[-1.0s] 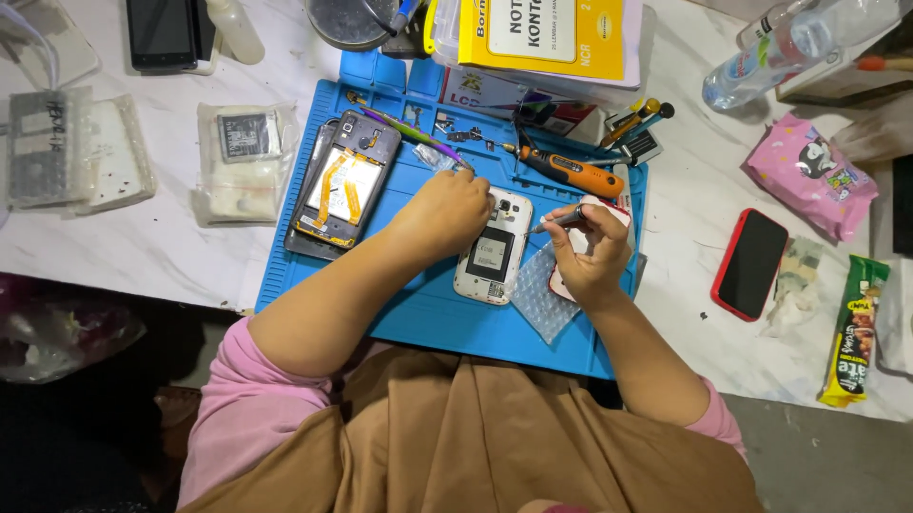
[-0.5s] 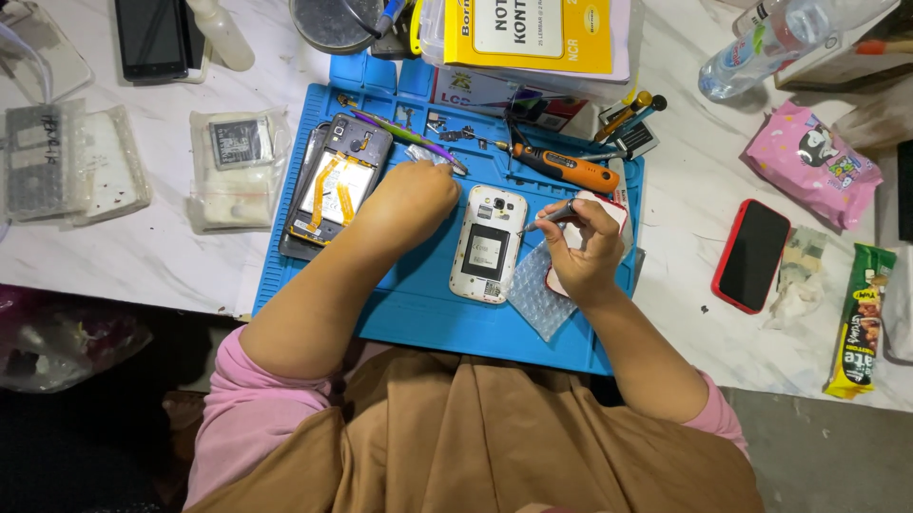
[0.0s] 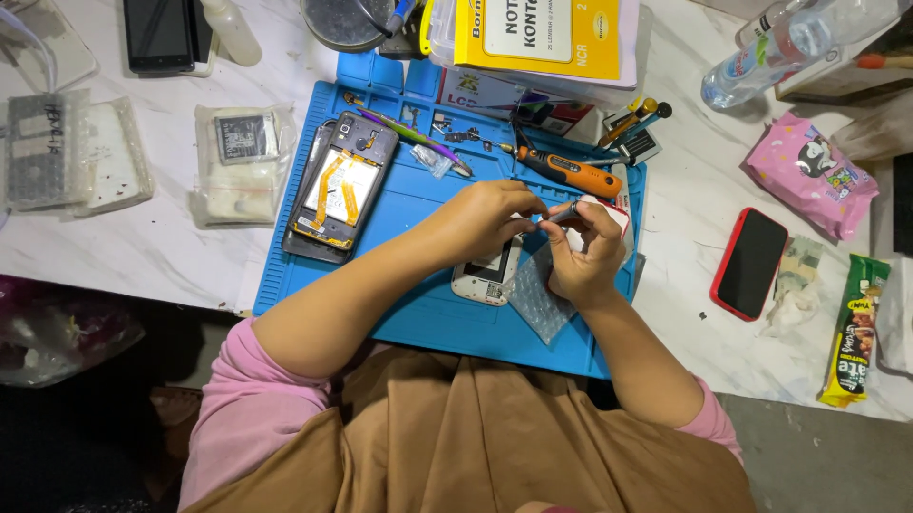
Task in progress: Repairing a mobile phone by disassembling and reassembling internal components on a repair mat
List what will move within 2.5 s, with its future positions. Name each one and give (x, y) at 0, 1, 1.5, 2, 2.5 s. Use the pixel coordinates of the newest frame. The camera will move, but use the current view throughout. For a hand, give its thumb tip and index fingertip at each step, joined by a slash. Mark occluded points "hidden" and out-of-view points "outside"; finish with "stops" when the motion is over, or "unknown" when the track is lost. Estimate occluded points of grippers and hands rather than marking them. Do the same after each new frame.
small precision screwdriver: (561, 215) (563, 218) (558, 226) (557, 227) (551, 234)
right hand: (545, 221)/(582, 203) (544, 228)/(565, 214) (536, 239)/(557, 225) (540, 237)/(564, 225) (541, 239)/(563, 235)

